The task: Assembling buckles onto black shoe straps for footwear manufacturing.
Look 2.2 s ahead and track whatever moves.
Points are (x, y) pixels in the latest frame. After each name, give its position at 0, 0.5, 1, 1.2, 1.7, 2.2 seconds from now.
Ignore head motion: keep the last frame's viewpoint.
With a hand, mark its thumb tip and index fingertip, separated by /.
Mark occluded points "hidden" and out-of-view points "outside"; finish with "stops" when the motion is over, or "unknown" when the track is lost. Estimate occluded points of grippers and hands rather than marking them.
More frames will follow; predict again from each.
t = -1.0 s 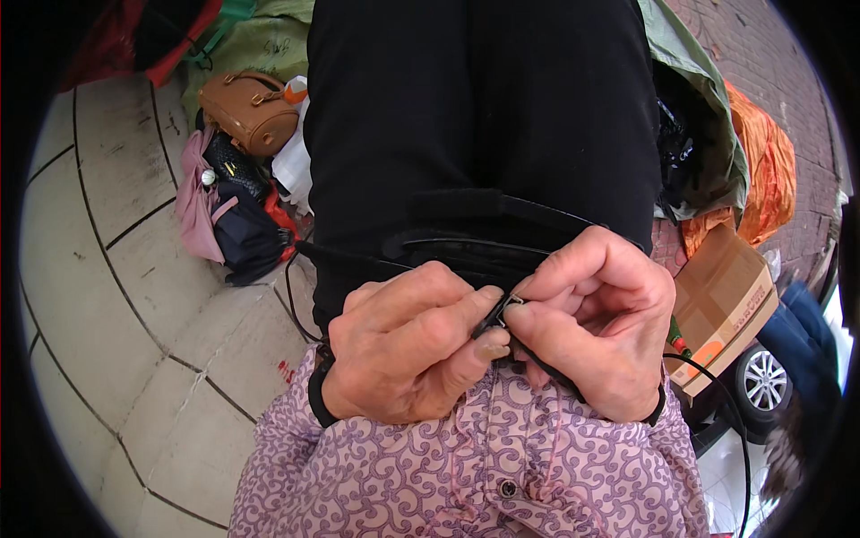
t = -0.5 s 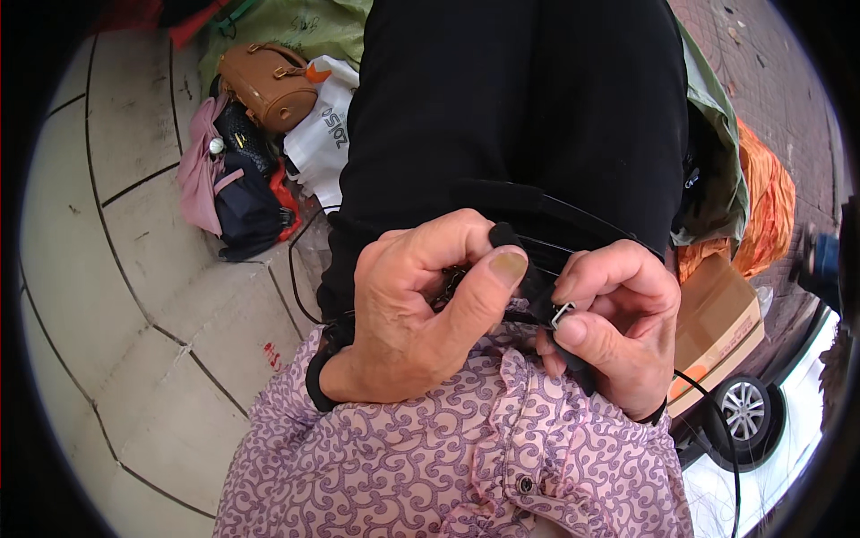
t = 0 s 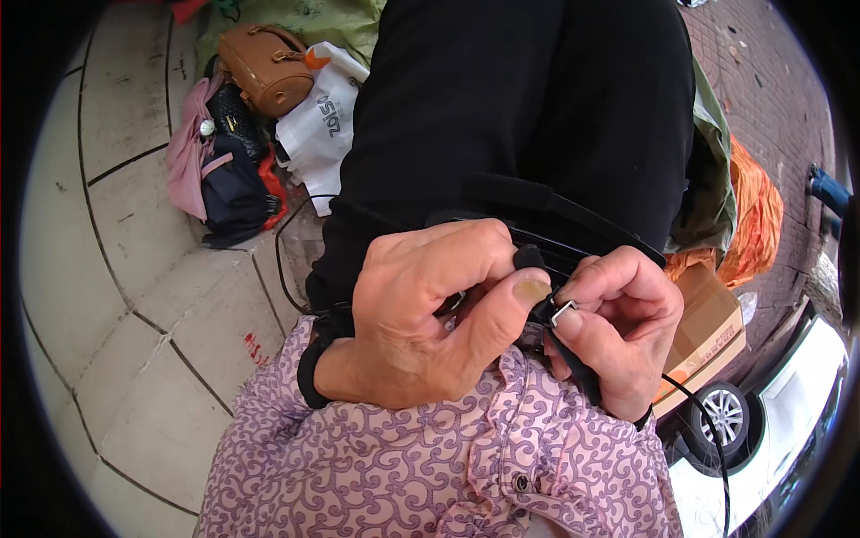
small silver metal buckle: (563, 312) (552, 307) (544, 300) (542, 296) (544, 294) (535, 287)
left hand: (528, 272)/(492, 295) (532, 281)/(500, 291) (541, 307)/(517, 292) (534, 313)/(515, 291) stops
right hand: (558, 320)/(575, 293) (551, 310)/(568, 292) (541, 310)/(555, 294) (539, 307)/(553, 285) (549, 301)/(555, 272) (559, 299)/(551, 266)

